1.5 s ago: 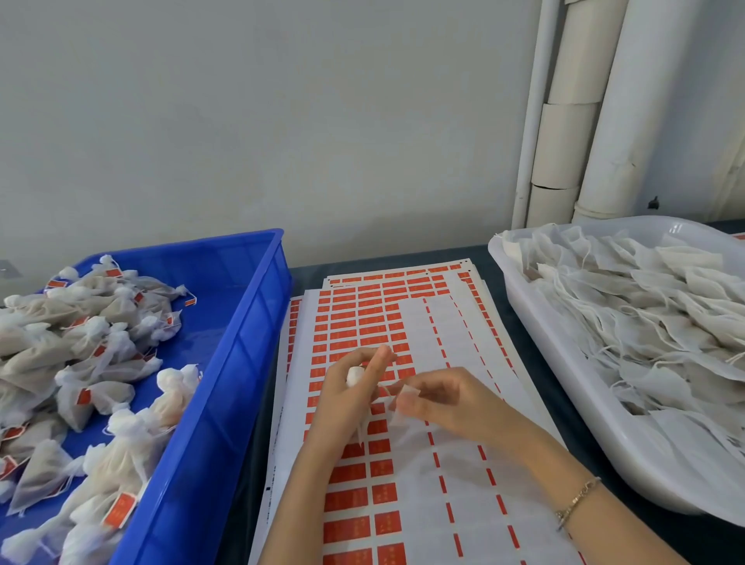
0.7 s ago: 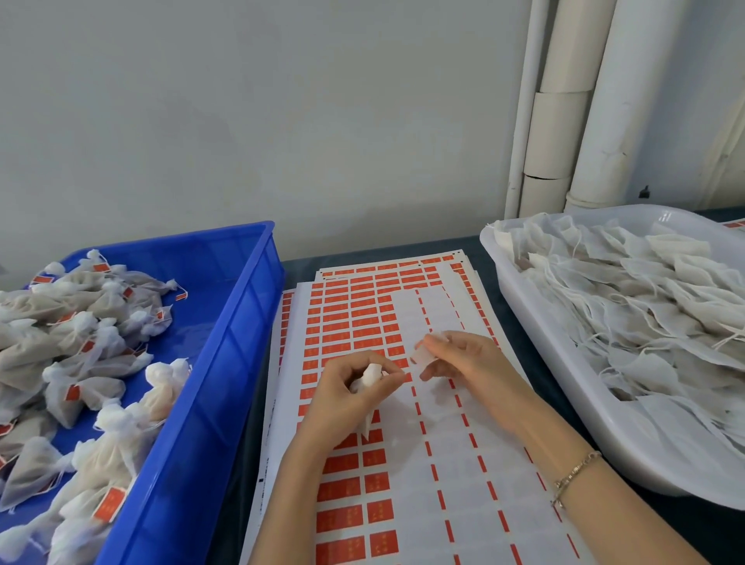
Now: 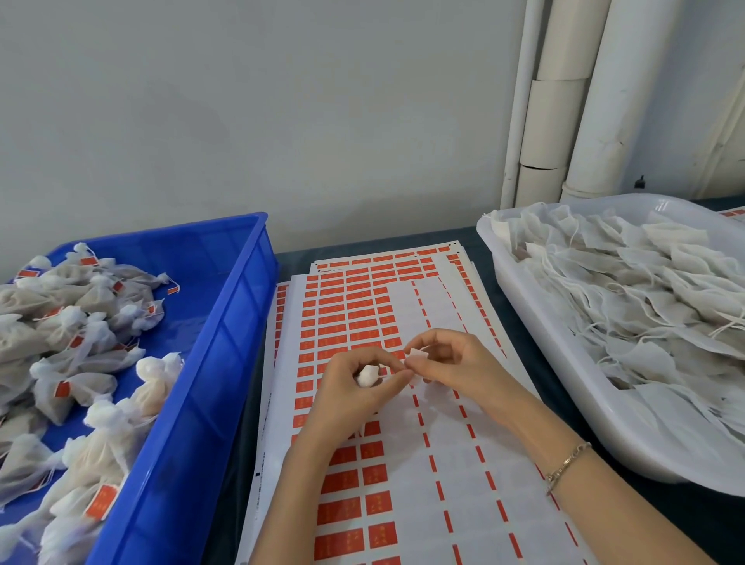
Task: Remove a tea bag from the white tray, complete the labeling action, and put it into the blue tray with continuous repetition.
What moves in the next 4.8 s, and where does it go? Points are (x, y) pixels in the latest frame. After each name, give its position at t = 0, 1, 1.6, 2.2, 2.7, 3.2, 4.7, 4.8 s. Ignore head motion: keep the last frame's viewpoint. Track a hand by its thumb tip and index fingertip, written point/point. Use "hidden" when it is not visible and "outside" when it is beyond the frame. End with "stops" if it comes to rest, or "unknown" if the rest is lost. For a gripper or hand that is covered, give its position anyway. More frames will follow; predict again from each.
white drawstring tea bag: (368, 377) (354, 370) (356, 370) (359, 371) (348, 369) (349, 369) (373, 389) (370, 387)
small red sticker label: (416, 355) (401, 366) (404, 356) (404, 359) (395, 351) (395, 353) (411, 365) (415, 363)
left hand: (414, 368)/(413, 365) (394, 355)/(396, 358) (395, 355)/(396, 362) (397, 355)/(400, 362) (381, 343)/(377, 357) (380, 342)/(375, 357) (392, 365)/(388, 348) (386, 361)/(380, 344)
right hand: (403, 355)/(403, 346) (417, 321)/(410, 324) (403, 353)/(403, 335) (406, 345)/(405, 338) (404, 355)/(398, 339) (402, 358)/(395, 343) (408, 356)/(406, 354) (410, 354)/(407, 351)

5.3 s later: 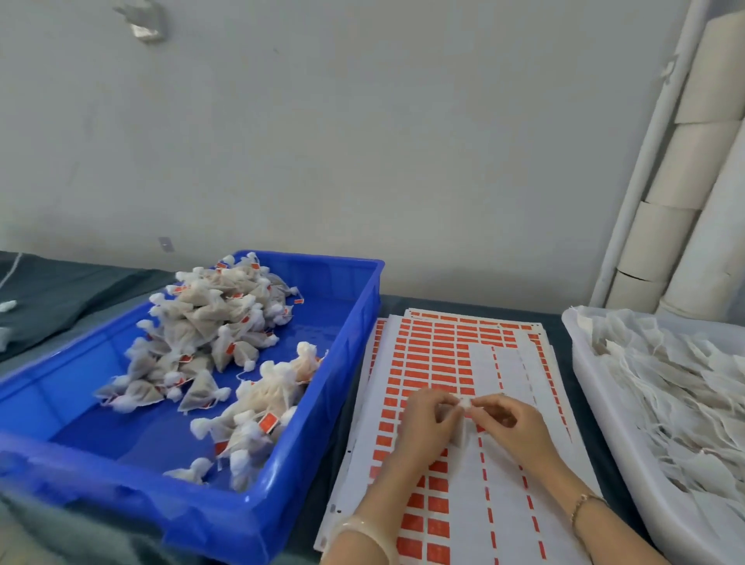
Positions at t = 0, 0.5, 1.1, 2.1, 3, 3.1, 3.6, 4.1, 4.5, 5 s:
white drawstring tea bag: (459, 419) (345, 358) (347, 389) hidden (277, 407) stops
white drawstring tea bag: hidden hidden hidden (723, 478) (561, 391) (513, 406) (463, 444) stops
left hand: (463, 404)/(465, 401) (342, 367)/(350, 356) (344, 372)/(354, 367) (683, 452)/(694, 440) (561, 344)/(559, 346) (517, 365)/(508, 361) (478, 416)/(469, 412) (487, 420)/(480, 415) (486, 421)/(484, 417) (477, 414)/(476, 417)
right hand: (467, 411)/(469, 403) (334, 359)/(332, 348) (329, 413)/(322, 399) (711, 481)/(724, 473) (572, 369)/(568, 367) (524, 386)/(524, 384) (475, 425)/(470, 418) (486, 420)/(483, 413) stops

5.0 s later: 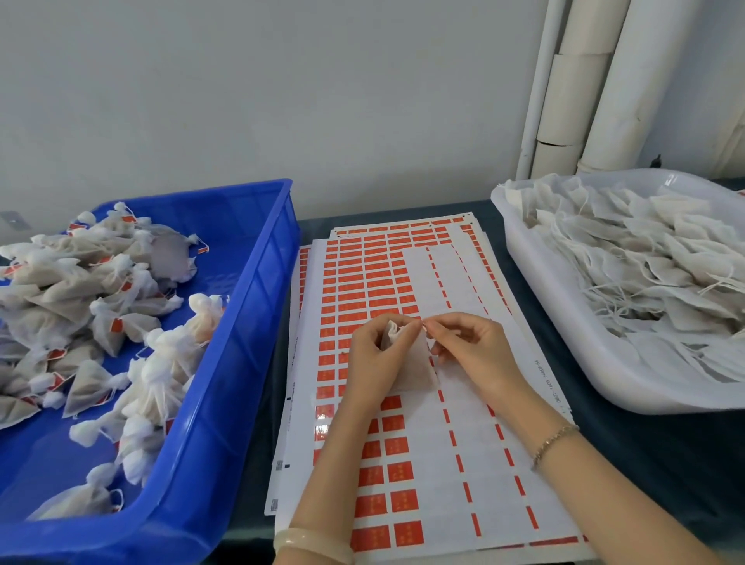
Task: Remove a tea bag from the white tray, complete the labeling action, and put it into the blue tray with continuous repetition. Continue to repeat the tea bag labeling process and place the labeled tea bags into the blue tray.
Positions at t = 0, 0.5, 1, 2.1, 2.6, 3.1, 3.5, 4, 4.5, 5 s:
white drawstring tea bag: (411, 359) (412, 366) (412, 366) (428, 350) (402, 339) (382, 315) (393, 316) (419, 328) (412, 338) (416, 337)
left hand: (417, 319)/(417, 323) (413, 328)/(421, 339) (415, 332)/(425, 336) (425, 329)/(433, 335) (399, 317)/(415, 314) (376, 301)/(391, 291) (400, 315)/(397, 306) (420, 334)/(428, 329) (406, 317)/(425, 334) (412, 315)/(434, 320)
right hand: (428, 321)/(426, 315) (422, 335)/(428, 340) (439, 326)/(453, 334) (494, 286)/(477, 277) (483, 294)/(472, 294) (437, 325)/(439, 323) (434, 325)/(433, 321) (409, 346)/(408, 339) (421, 327)/(418, 318) (421, 324)/(425, 314)

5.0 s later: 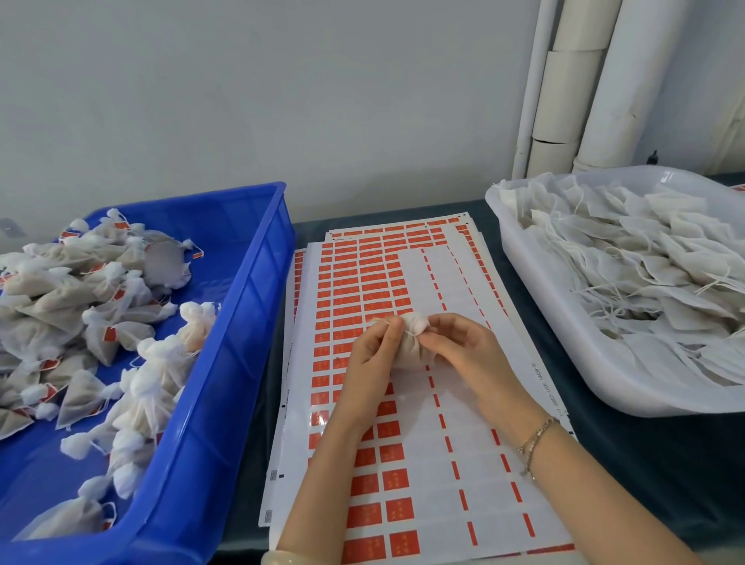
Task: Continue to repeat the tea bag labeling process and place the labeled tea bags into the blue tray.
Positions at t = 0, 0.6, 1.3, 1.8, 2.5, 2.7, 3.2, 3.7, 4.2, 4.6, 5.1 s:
white drawstring tea bag: (410, 343) (413, 345) (407, 346) (411, 349) (401, 350) (403, 347) (405, 349) (405, 348) (410, 345) (414, 349) (408, 372)
left hand: (406, 321)/(428, 325) (416, 330)/(431, 336) (401, 321)/(418, 325) (406, 328)/(420, 341) (399, 320)/(417, 322) (402, 321)/(423, 328) (401, 322)/(422, 336) (400, 322)/(420, 330) (398, 326)/(411, 340) (395, 323)/(409, 327) (410, 333)/(423, 332)
right hand: (415, 329)/(419, 319) (435, 322)/(425, 314) (419, 330)/(423, 324) (422, 323)/(422, 319) (412, 327)/(408, 343) (419, 327)/(420, 332) (422, 327)/(429, 323) (417, 346)/(416, 341) (419, 343)/(419, 332) (423, 337)/(422, 327) (404, 361)/(402, 339)

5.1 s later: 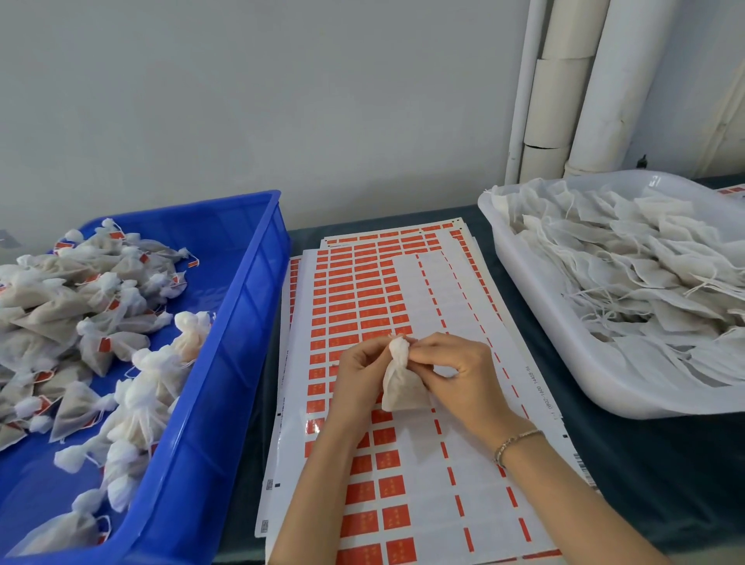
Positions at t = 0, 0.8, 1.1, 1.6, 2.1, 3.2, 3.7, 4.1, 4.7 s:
white drawstring tea bag: (403, 379) (407, 369) (407, 364) (409, 371) (398, 364) (344, 349) (366, 352) hidden hidden
sheet of red sticker labels: (412, 419) (412, 419) (412, 419) (412, 419) (412, 419) (412, 419) (395, 385) (388, 375) (393, 376)
left hand: (404, 339)/(417, 338) (411, 335)/(420, 335) (410, 337)/(418, 330) (427, 346)/(422, 343) (425, 345)/(419, 336) (340, 313)/(333, 295) (363, 314)/(377, 301) (416, 342)/(397, 315) (407, 342)/(399, 320)
right hand: (399, 367)/(396, 346) (409, 352)/(408, 336) (405, 351)/(407, 346) (417, 340)/(420, 342) (435, 330)/(440, 332) (412, 326)/(411, 297) (403, 345)/(410, 302) stops

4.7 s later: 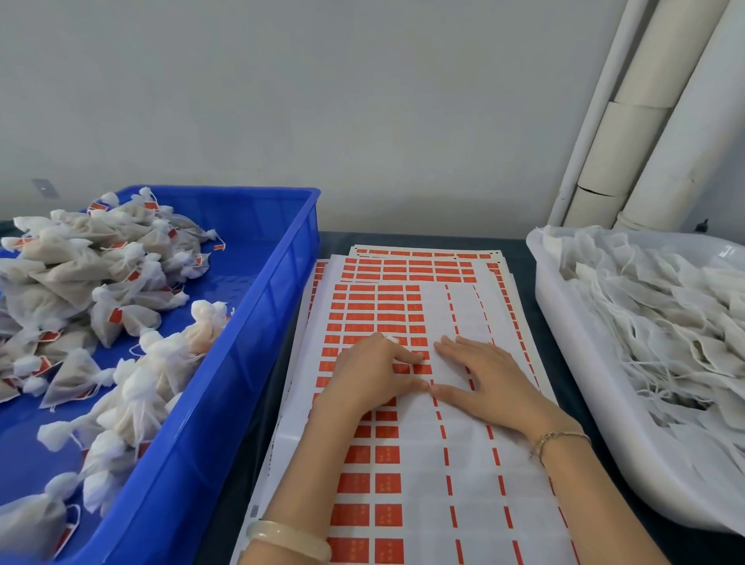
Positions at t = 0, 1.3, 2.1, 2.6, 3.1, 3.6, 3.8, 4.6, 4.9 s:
white drawstring tea bag: hidden hidden (401, 346) (392, 343) (386, 340) (382, 338) (351, 329) (400, 376) (400, 383)
small red sticker label: hidden hidden (423, 367) (424, 365) (425, 364) (420, 363) (394, 344) (449, 355) (436, 379)
left hand: (427, 375)/(421, 348) (429, 375)/(419, 345) (439, 372)/(430, 355) (426, 362)/(423, 353) (424, 359)/(422, 354) (419, 355)/(418, 350) (396, 329)/(391, 328) (420, 336)/(438, 327) (412, 338)/(431, 314)
right hand: (425, 384)/(432, 336) (430, 386)/(429, 348) (438, 377)/(432, 358) (439, 377)/(433, 356) (437, 377)/(434, 355) (438, 378)/(434, 356) (437, 378)/(433, 358) (457, 354)/(460, 332) (444, 367)/(427, 369)

